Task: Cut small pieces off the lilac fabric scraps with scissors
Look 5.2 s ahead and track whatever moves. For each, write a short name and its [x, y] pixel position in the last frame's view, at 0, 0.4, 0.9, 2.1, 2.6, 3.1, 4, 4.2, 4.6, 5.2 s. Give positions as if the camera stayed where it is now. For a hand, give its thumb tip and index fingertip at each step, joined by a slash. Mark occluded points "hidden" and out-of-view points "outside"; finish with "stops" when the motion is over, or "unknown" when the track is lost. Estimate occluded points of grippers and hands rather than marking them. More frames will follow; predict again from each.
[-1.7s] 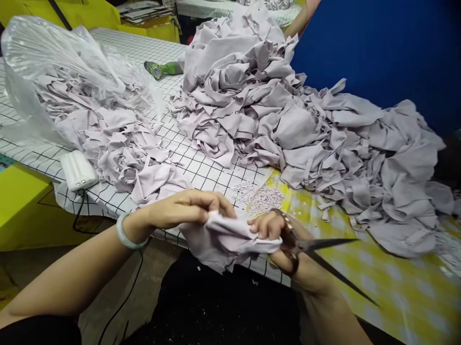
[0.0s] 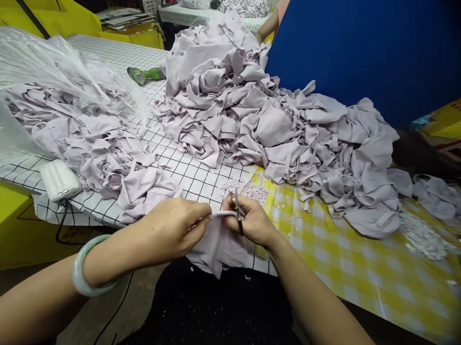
metal scissors with copper handles: [238, 211] [259, 216] [247, 222] [264, 218] [287, 224] [314, 214] [245, 209] [263, 216] stops
lilac fabric piece: [220, 243] [231, 237] [224, 243] [255, 230] [255, 233] [242, 239] [229, 241] [238, 238] [248, 236] [251, 236]
left hand: [213, 226]/[205, 237] [229, 225]/[235, 236] [233, 201]/[240, 219] [260, 205]/[262, 219] [269, 209]/[273, 223] [188, 227]/[187, 233] [235, 192]/[242, 208] [240, 191]/[245, 206] [251, 197]/[252, 210] [257, 201]/[258, 213]
right hand: [225, 221]/[228, 216] [237, 209]/[247, 211] [224, 230]/[230, 227] [249, 223]/[273, 235] [263, 221]/[260, 216] [282, 214]/[285, 210] [226, 216]/[227, 215] [242, 222]/[248, 221] [242, 225]/[265, 232] [245, 226]/[271, 235]

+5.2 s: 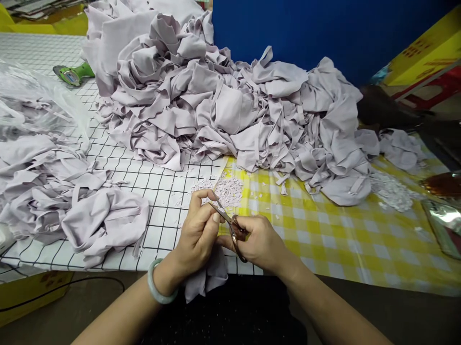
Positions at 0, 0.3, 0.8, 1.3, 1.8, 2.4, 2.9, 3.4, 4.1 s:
metal scissors with copper handles: [230, 222] [247, 213] [367, 208] [302, 156] [227, 196] [197, 217] [173, 237] [150, 217] [157, 225]
lilac fabric piece: [209, 268] [208, 268] [280, 228] [334, 103] stops
lilac fabric piece: [106, 223] [106, 223] [106, 223] [106, 223] [106, 223] [123, 251] [126, 252] [105, 242] [117, 250]
left hand: [217, 214]/[223, 226] [220, 210]/[226, 221] [265, 264]/[290, 235] [288, 183]/[269, 157] [95, 214]/[79, 206] [102, 248]/[101, 249] [100, 259]/[117, 247] [103, 259]/[84, 270] [110, 257]/[146, 276]
right hand: [215, 240]/[245, 242] [227, 227]/[243, 234] [297, 207]/[297, 200] [290, 154]/[293, 161] [208, 215]/[221, 205] [179, 234]/[190, 226] [150, 261]/[161, 240] [131, 240]/[138, 226] [137, 230]/[145, 221]

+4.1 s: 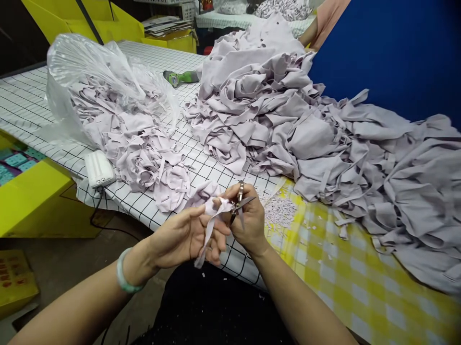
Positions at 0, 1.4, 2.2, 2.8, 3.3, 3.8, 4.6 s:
metal scissors with copper handles: [239, 204] [275, 235] [289, 238] [283, 229] [232, 198] [248, 195] [237, 203]
lilac fabric piece: [211, 209] [215, 213] [222, 213] [218, 224] [210, 219] [214, 215] [208, 227]
left hand: [211, 211]/[227, 238] [268, 218]/[273, 234] [283, 223]/[286, 238] [189, 211]/[196, 199] [207, 187]/[209, 191] [205, 214]/[211, 227] [224, 189]/[230, 200]
right hand: [220, 202]/[231, 197] [261, 246]/[286, 255] [276, 240]/[296, 259] [254, 234]/[266, 229] [223, 205]/[229, 196] [219, 198]/[233, 193] [213, 214]/[221, 205]

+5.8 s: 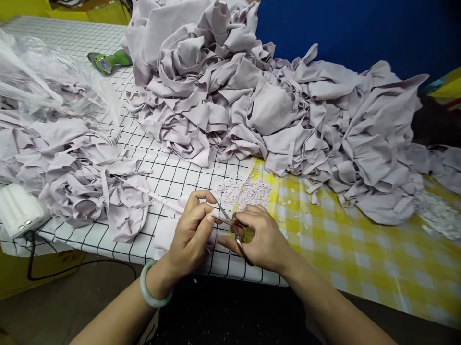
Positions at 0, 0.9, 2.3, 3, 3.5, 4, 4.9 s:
metal scissors with copper handles: [230, 222] [237, 220] [155, 181] [151, 177] [163, 166] [394, 275] outside
lilac fabric piece: [173, 235] [177, 230] [174, 243] [174, 243] [162, 246] [145, 256] outside
left hand: [213, 213]/[221, 228] [224, 212]/[232, 224] [141, 189]/[149, 187] [131, 189]/[134, 191] [130, 193]/[128, 176] [68, 235]/[71, 251] outside
right hand: [216, 237]/[243, 239] [221, 225]/[249, 236] [148, 196]/[153, 188] [129, 193]/[148, 189] [133, 191]/[146, 192] [316, 277]/[306, 280] outside

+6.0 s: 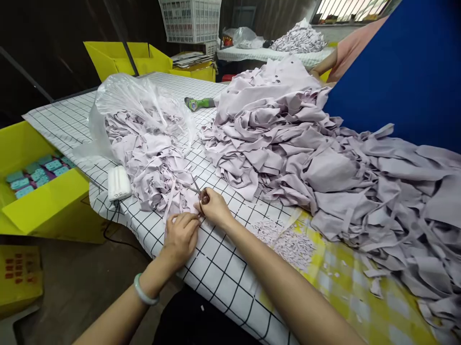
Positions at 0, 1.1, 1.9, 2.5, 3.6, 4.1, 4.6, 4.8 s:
metal scissors with copper handles: [201, 195] [292, 285] [228, 260] [258, 251] [280, 283] [283, 284] [290, 289] [298, 292]
lilac fabric piece: [181, 206] [222, 261] [199, 256] [226, 277] [235, 247] [243, 247] [248, 247] [257, 249]
left hand: [196, 227]/[204, 226] [200, 204]/[207, 203] [196, 197]/[204, 203] [228, 250]/[226, 255] [269, 265]/[272, 279] [276, 273]/[280, 289] [284, 277]/[286, 292] [297, 278]/[300, 296]
right hand: [198, 203]/[202, 197] [257, 297]/[267, 286] [214, 263]/[222, 254] [236, 259]/[238, 253] [259, 297]/[288, 309] [262, 295]/[295, 316] [271, 292]/[302, 320] [279, 293]/[309, 324]

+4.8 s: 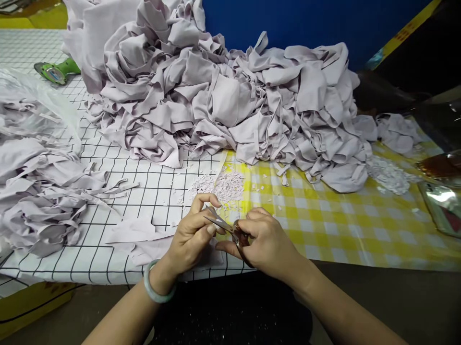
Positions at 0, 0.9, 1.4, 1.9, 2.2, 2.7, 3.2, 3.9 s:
metal scissors with copper handles: [231, 230] [231, 230] [205, 199] [187, 249] [176, 213] [161, 226] [169, 224] [214, 228]
lilac fabric piece: [145, 240] [186, 246] [159, 251] [150, 267] [148, 273] [141, 290] [147, 285] [186, 265]
left hand: [217, 227]/[225, 238] [115, 230]/[134, 216] [126, 249]/[140, 223] [125, 226]/[125, 232] [119, 244]/[121, 250] [117, 257]/[138, 267] [131, 230]/[145, 250] [194, 219]/[201, 236]
right hand: [215, 243]/[245, 248] [199, 252]/[208, 227] [170, 217]/[187, 211] [160, 271]/[167, 252] [146, 234]/[155, 229] [134, 253]/[147, 239] [144, 249]/[158, 246] [199, 248]/[228, 243]

